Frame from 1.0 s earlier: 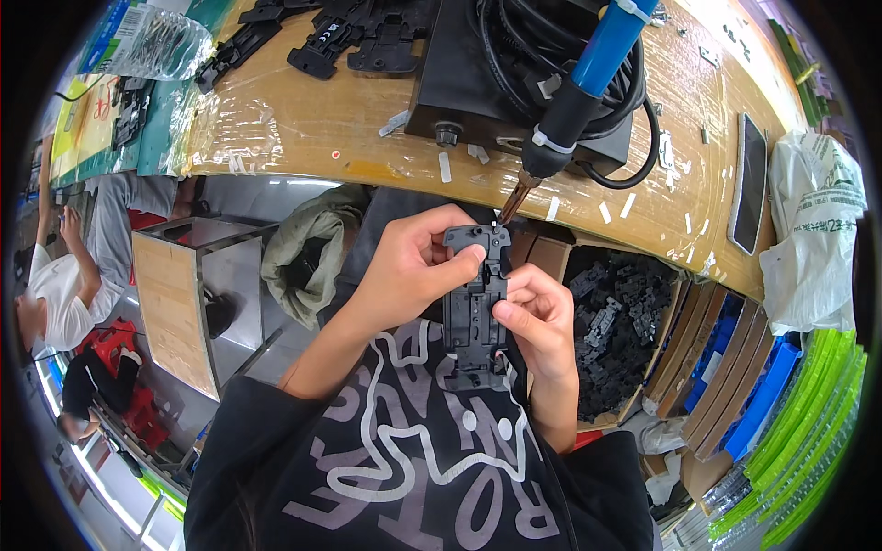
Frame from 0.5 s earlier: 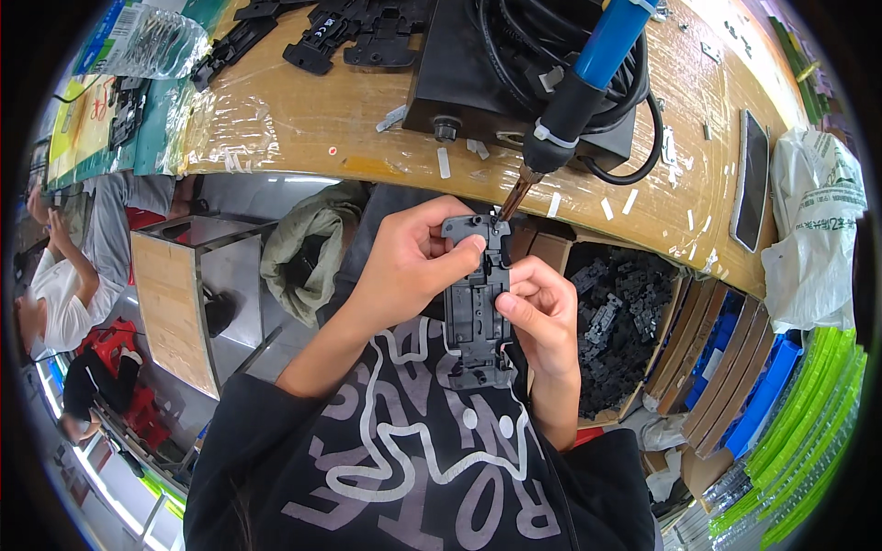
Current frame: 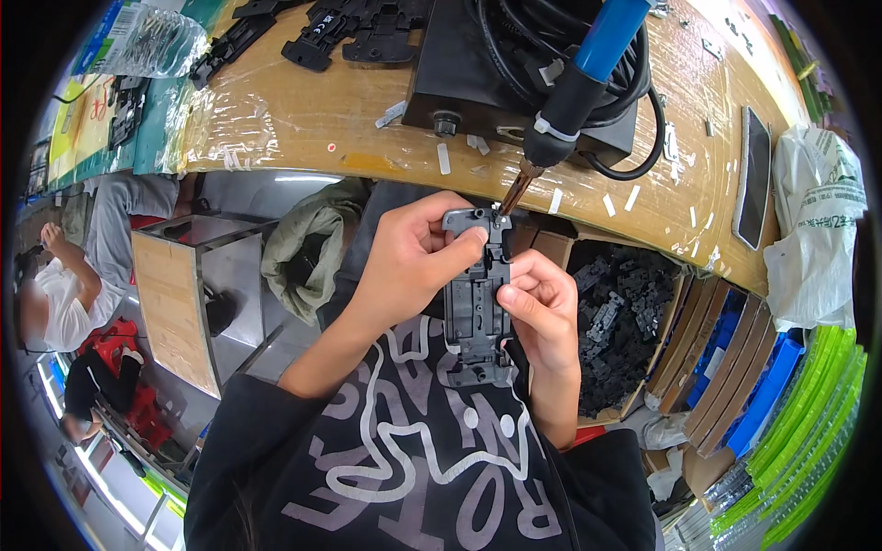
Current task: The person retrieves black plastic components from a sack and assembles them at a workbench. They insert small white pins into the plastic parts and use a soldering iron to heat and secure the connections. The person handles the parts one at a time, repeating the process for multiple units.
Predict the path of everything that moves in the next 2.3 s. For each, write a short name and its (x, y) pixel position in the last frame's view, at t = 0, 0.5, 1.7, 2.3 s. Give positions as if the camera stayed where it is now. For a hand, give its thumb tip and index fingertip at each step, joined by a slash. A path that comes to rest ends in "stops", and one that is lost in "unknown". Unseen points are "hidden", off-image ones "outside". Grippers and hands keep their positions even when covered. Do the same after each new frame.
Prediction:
left hand: (482, 235)/(483, 224) (481, 230)/(481, 219) (256, 63)/(229, 36) (260, 67)/(238, 39)
right hand: (503, 287)/(501, 278) (506, 283)/(500, 277) (711, 302)/(722, 303) (739, 143)/(771, 161)

